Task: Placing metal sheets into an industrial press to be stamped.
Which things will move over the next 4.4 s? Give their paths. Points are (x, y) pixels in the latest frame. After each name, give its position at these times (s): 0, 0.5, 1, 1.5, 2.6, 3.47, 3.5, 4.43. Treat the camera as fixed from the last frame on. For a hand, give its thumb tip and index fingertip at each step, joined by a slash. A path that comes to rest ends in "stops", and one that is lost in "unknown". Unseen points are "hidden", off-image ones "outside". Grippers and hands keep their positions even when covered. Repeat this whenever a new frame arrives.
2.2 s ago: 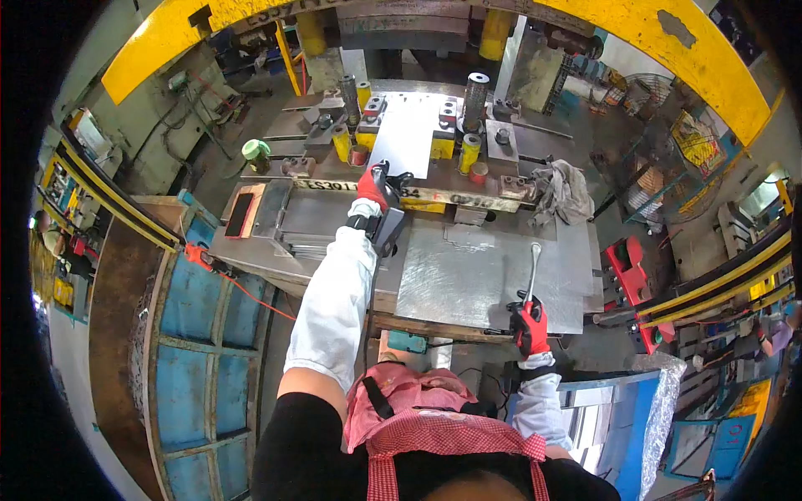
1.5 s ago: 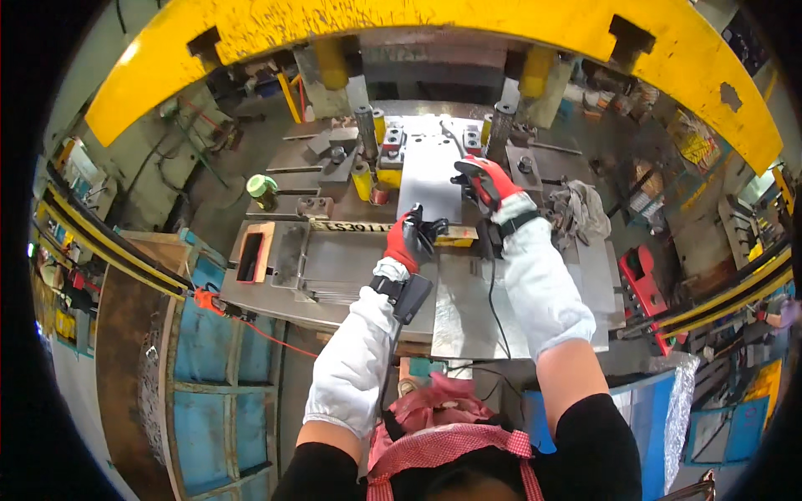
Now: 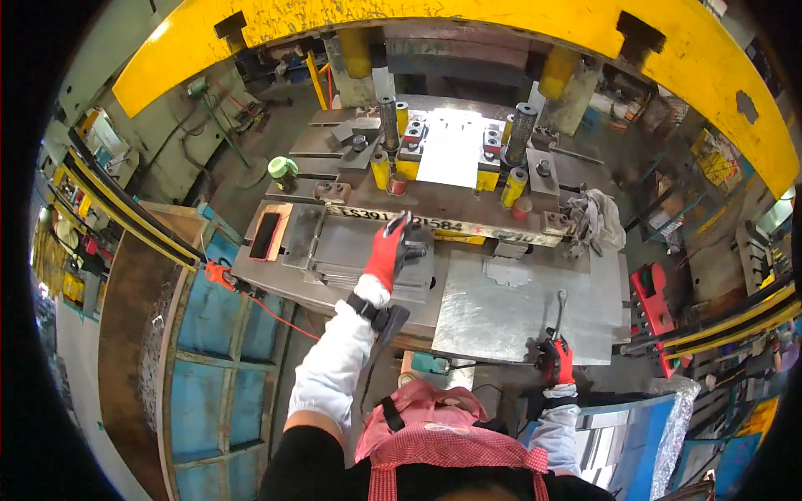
metal pickup tool with red grip: (558, 326) (561, 322) (547, 317) (553, 319) (556, 320) (560, 321) (559, 320) (487, 148)
rectangular metal sheet: (451, 149) (452, 149) (426, 144) (455, 150) stops
left hand: (406, 215)/(413, 218) (433, 169)/(447, 169) (411, 175)/(412, 181) (363, 310)/(350, 296) (370, 322)/(364, 299) (368, 319)/(363, 296) (368, 319)/(363, 296) (371, 331)/(363, 303)
right hand: (548, 341)/(546, 337) (551, 338)/(550, 334) (540, 333)/(538, 326) (548, 337)/(546, 330) (549, 336)/(547, 328) (551, 336)/(548, 328) (552, 337)/(549, 328) (473, 158)/(469, 161)

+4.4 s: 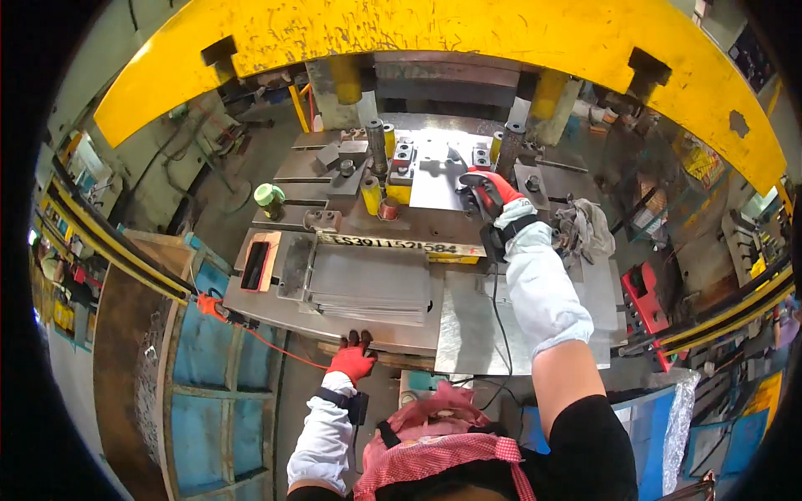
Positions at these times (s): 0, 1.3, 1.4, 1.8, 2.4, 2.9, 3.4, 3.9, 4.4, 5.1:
metal pickup tool with red grip: (466, 169) (478, 295) (481, 295) (478, 220) (466, 190) (543, 327) stops
rectangular metal sheet: (439, 173) (440, 286) (442, 287) (443, 226) (437, 194) (428, 188) (421, 187) (424, 185) (419, 185) (416, 187)
small stamped metal plate: (441, 163) hidden hidden hidden hidden (499, 290) stops
left hand: (367, 361)/(355, 334) (404, 247)/(404, 236) (407, 249)/(408, 237) (372, 247)/(406, 252) (422, 232)/(444, 232) (415, 228)/(432, 230) (409, 228)/(425, 228) (409, 227)/(425, 225) (403, 229)/(417, 228) (396, 225)/(413, 228)
right hand: (453, 180)/(449, 184) (510, 335)/(508, 290) (510, 337)/(508, 292) (493, 253)/(487, 241) (469, 210)/(469, 203) (539, 347)/(543, 330) (539, 347)/(538, 335) stops

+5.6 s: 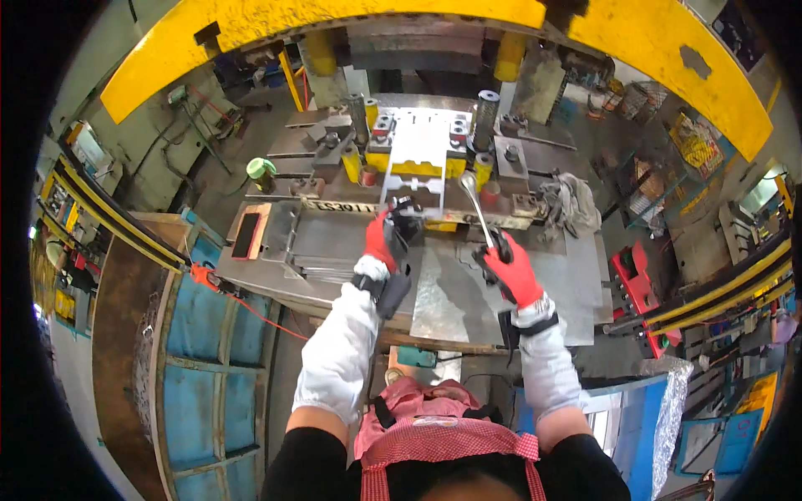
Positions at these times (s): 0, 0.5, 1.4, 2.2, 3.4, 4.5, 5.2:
metal pickup tool with red grip: (481, 215) (459, 211) (460, 257) (437, 274) (453, 220) (529, 298) (537, 302)
rectangular metal sheet: (417, 160) (352, 239) hidden hidden hidden hidden hidden
rectangular metal sheet: (336, 238) (336, 238) (336, 238) (340, 250) (412, 152) (413, 154) (432, 154)
small stamped metal plate: hidden (430, 179) hidden (485, 255) stops
left hand: (387, 205)/(404, 200) (327, 286)/(334, 272) (282, 316)/(290, 312) (352, 283)/(354, 267) (406, 189)/(420, 193) (397, 185)/(406, 191) (433, 194)/(423, 199)
right hand: (487, 256)/(489, 240) (472, 241)/(466, 233) (473, 286)/(468, 271) (464, 302)/(456, 285) (467, 251)/(472, 249) (524, 314)/(526, 310) (531, 317)/(534, 313)

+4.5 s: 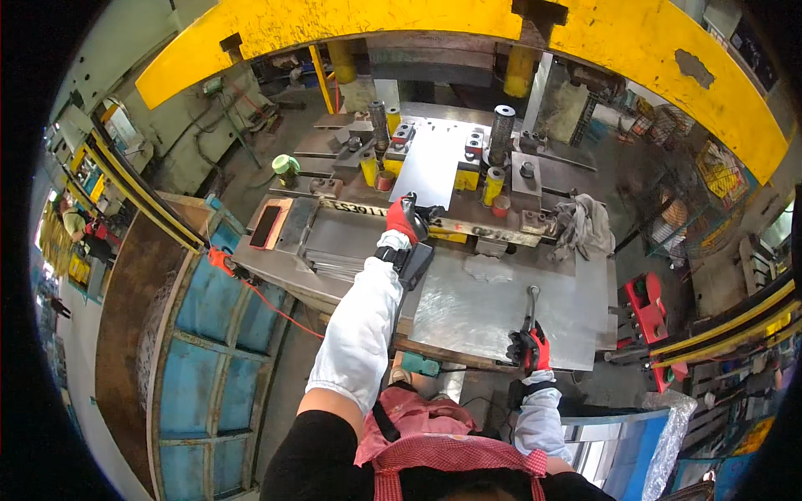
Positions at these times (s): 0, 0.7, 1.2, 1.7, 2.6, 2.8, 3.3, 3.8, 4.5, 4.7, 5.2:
metal pickup tool with red grip: (531, 316) (539, 321) (533, 319) (530, 318) (463, 153) (510, 223) (506, 295) (522, 312) (543, 315) stops
rectangular metal sheet: (429, 164) (448, 165) (440, 164) (433, 164) (428, 166) (424, 168) (426, 165) (438, 151) stops
small stamped metal plate: hidden hidden hidden hidden (440, 127) (484, 181) (486, 268) stops
left hand: (411, 192)/(419, 199) (445, 204)/(436, 208) (443, 210)/(439, 208) (417, 191)/(421, 201) (416, 196)/(431, 196) (411, 200)/(427, 203) (418, 196)/(434, 203) (425, 172)/(436, 174) (352, 316)/(347, 289) (351, 314)/(348, 290) (350, 307)/(348, 291)
right hand: (524, 331)/(527, 327) (532, 335)/(535, 331) (525, 333)/(527, 328) (526, 334)/(525, 333) (467, 173)/(466, 169) (501, 265)/(510, 242) (505, 320)/(504, 316) (513, 341)/(515, 341) (533, 333)/(534, 333) stops

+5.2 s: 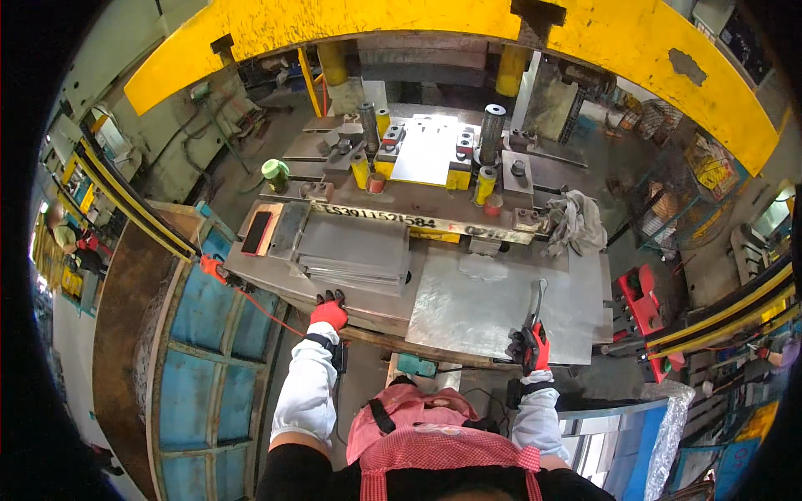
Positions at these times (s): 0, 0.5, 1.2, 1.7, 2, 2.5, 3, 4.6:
metal pickup tool with red grip: (538, 311) (539, 311) (538, 309) (507, 239) (461, 150) (520, 280) (514, 273) (441, 166)
rectangular metal sheet: (426, 149) (426, 149) (426, 149) (426, 149) (426, 149) (422, 150) (357, 184) (409, 166)
small stamped metal plate: hidden hidden hidden hidden (441, 145) (499, 243) (483, 268) (483, 268)
left hand: (345, 311)/(341, 295) (347, 312)/(340, 295) (346, 312)/(342, 296) (348, 319)/(341, 301) (401, 247)/(403, 246) (424, 176)/(436, 178) (325, 203)/(324, 192) (404, 207)/(425, 203)
right hand: (528, 330)/(529, 326) (528, 329)/(530, 327) (529, 331)/(529, 329) (498, 281)/(509, 254) (461, 168)/(458, 167) (511, 311)/(518, 292) (507, 315)/(520, 280) (450, 178)/(446, 182)

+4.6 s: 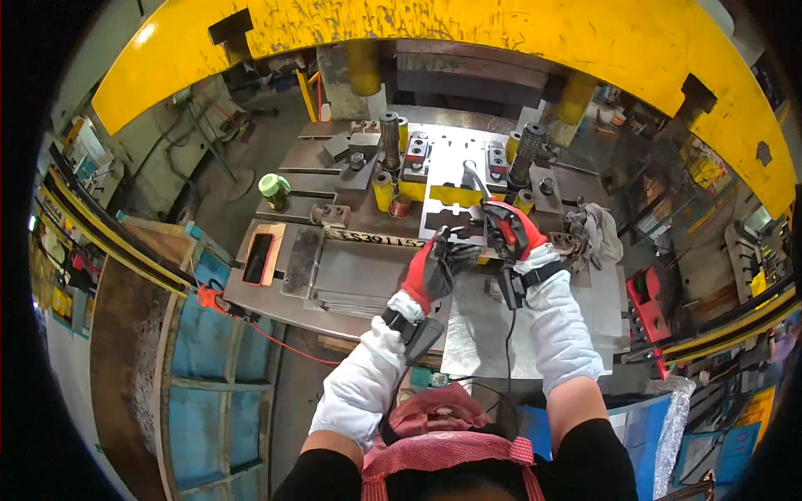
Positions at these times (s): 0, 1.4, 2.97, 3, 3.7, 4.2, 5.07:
metal pickup tool with red grip: (482, 190) (567, 334) (569, 333) (568, 332) (477, 169) (531, 321) (462, 268)
rectangular metal sheet: (454, 194) (466, 188) (471, 193) (468, 190) (452, 186) (296, 387) hidden
small stamped metal plate: hidden hidden hidden hidden (455, 151) (509, 289) hidden
left hand: (439, 235)/(461, 229) (438, 222)/(451, 222) (454, 232)/(458, 230) (455, 231)/(460, 228) (451, 237)/(454, 225) (246, 426)/(251, 415) (362, 370)/(370, 359)
right hand: (493, 205)/(487, 208) (559, 350)/(559, 347) (561, 352)/(560, 345) (560, 351)/(560, 341) (480, 182)/(475, 187) (541, 356)/(536, 334) (485, 296)/(482, 284)

